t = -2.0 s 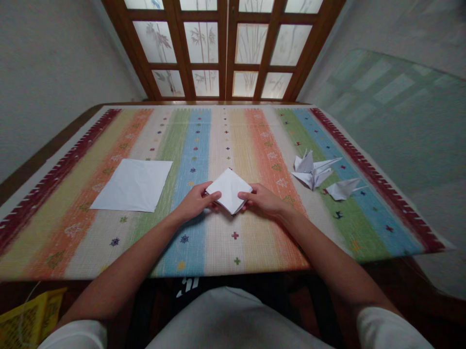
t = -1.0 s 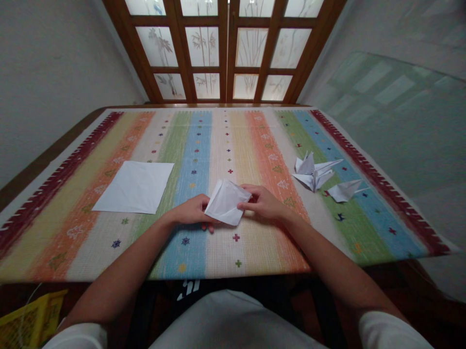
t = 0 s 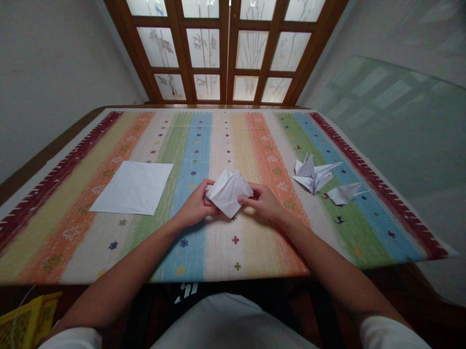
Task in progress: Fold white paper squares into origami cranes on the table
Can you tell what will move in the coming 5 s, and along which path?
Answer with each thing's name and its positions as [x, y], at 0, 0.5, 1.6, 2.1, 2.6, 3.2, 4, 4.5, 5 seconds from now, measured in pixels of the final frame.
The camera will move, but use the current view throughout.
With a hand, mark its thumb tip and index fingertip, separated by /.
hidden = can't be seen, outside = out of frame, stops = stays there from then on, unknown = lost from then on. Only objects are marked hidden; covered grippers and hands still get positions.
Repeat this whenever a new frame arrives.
folded white origami paper: [229, 192] [233, 185] [232, 187] [234, 190] [235, 198] [233, 199] [234, 224] stops
left hand: [223, 211]/[221, 192] [227, 208]/[226, 200] [226, 203]/[223, 192] [223, 205]/[215, 185] [218, 195]/[215, 187] [219, 199]/[215, 185] [229, 210]/[228, 205] stops
right hand: [236, 201]/[237, 196] [237, 195]/[241, 186] [237, 193]/[241, 174] [240, 192]/[246, 170] [244, 196]/[250, 202] [250, 195]/[243, 198] [234, 200]/[232, 198] [233, 197]/[236, 202] [233, 200]/[233, 203]

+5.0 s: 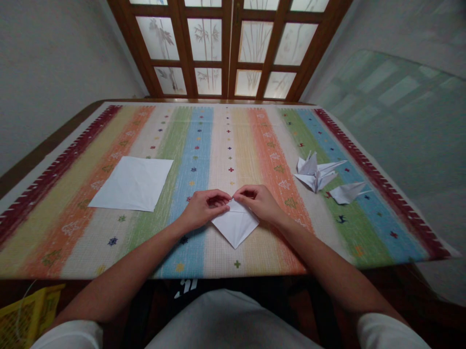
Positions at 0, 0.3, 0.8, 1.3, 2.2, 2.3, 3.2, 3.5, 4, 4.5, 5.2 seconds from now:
folded white origami paper: [235, 223] [238, 220] [235, 198] stops
left hand: [231, 208]/[232, 201] [229, 208]/[233, 206] [224, 207]/[228, 205] [230, 213]/[230, 210] [227, 205]/[230, 206] [227, 205]/[230, 207] [230, 206]/[237, 198] [229, 203]/[233, 191] [228, 203]/[235, 183] [229, 202]/[235, 196] [227, 202]/[229, 200]
right hand: [233, 198]/[234, 200] [239, 187]/[235, 192] [233, 226]/[230, 209] [239, 210]/[237, 210] [242, 200]/[242, 203] [242, 201]/[241, 203] [245, 201]/[237, 189] [245, 202]/[234, 185] [246, 200]/[237, 193] [244, 202]/[238, 205] [245, 203]/[247, 201]

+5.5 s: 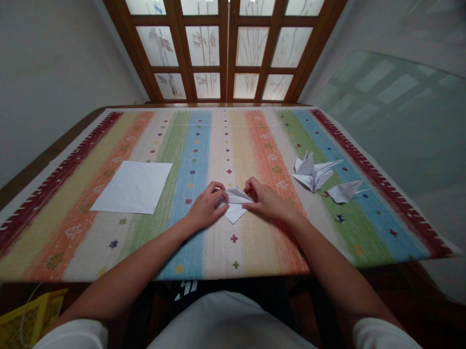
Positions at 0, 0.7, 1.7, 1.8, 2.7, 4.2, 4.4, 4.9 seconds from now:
folded white origami paper: [235, 204] [231, 204] [229, 201] [229, 201] [226, 207] stops
left hand: [226, 205]/[226, 203] [219, 208]/[225, 209] [222, 212]/[223, 211] [222, 211]/[223, 210] [222, 208]/[224, 200] [220, 216]/[222, 207] [222, 214]/[221, 207] [216, 204]/[223, 203]
right hand: [244, 206]/[245, 194] [240, 206]/[238, 210] [237, 207]/[235, 200] [237, 206]/[235, 200] [235, 206]/[230, 207] [241, 208]/[241, 209] [242, 208]/[241, 209] [240, 206]/[233, 209]

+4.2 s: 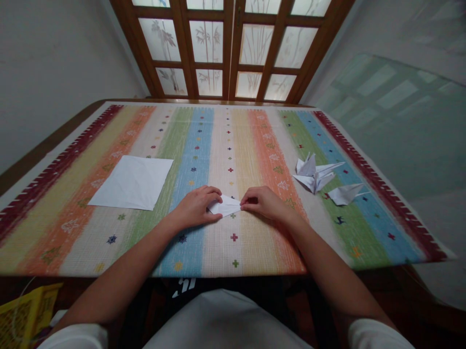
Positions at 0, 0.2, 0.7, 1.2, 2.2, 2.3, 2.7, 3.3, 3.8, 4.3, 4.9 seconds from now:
folded white origami paper: [226, 206] [226, 205] [226, 205] [231, 205] [231, 203] [231, 202] [229, 200] [228, 198] [226, 197] [227, 194] [227, 194]
left hand: [220, 215]/[222, 205] [222, 213]/[221, 205] [216, 202]/[223, 202] [226, 215]/[229, 202] [229, 225]/[232, 189] [230, 225]/[231, 187] [231, 222]/[228, 182] [232, 219]/[229, 182] [230, 218]/[227, 181] [228, 206]/[227, 182] [221, 205]/[227, 182]
right hand: [241, 207]/[241, 208] [242, 207]/[241, 208] [240, 205]/[233, 208] [244, 203]/[238, 201] [244, 198]/[238, 190] [243, 197]/[239, 190] [238, 199]/[236, 188] [231, 210]/[234, 214] [230, 211]/[237, 214] [231, 213]/[225, 200] [231, 202]/[231, 200]

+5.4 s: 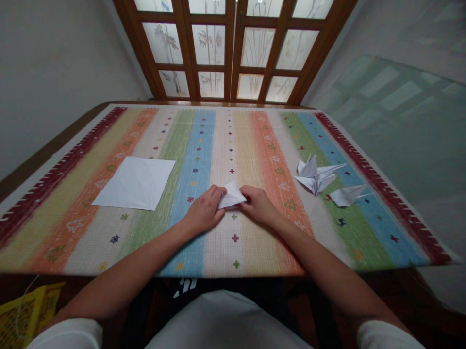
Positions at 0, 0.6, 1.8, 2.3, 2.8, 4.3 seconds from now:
folded white origami paper: [231, 196] [227, 203] [225, 202] [223, 203] [226, 193] [217, 201]
left hand: [220, 208]/[226, 197] [212, 201]/[218, 195] [217, 203]/[223, 205] [230, 225]/[228, 210] [225, 210]/[224, 214] [211, 194]/[215, 196]
right hand: [236, 203]/[237, 203] [239, 202]/[234, 204] [236, 207]/[227, 205] [231, 205]/[228, 205] [232, 200]/[229, 196] [223, 210]/[221, 211]

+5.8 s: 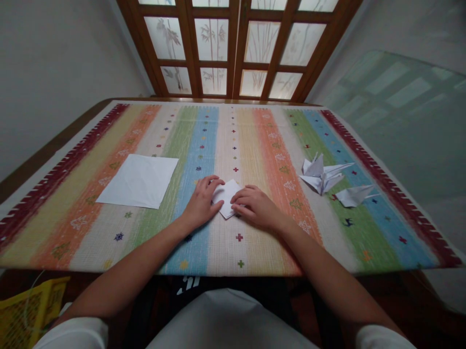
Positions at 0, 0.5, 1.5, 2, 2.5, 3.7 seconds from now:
left hand: [221, 200]/[224, 188] [230, 213]/[231, 196] [231, 217]/[231, 190] [232, 217]/[229, 182] [234, 221]/[229, 182] [231, 202]/[229, 184]
right hand: [231, 207]/[233, 212] [239, 207]/[236, 191] [244, 191]/[239, 188] [235, 195]/[237, 200] [235, 191]/[240, 203] [228, 201]/[223, 198]

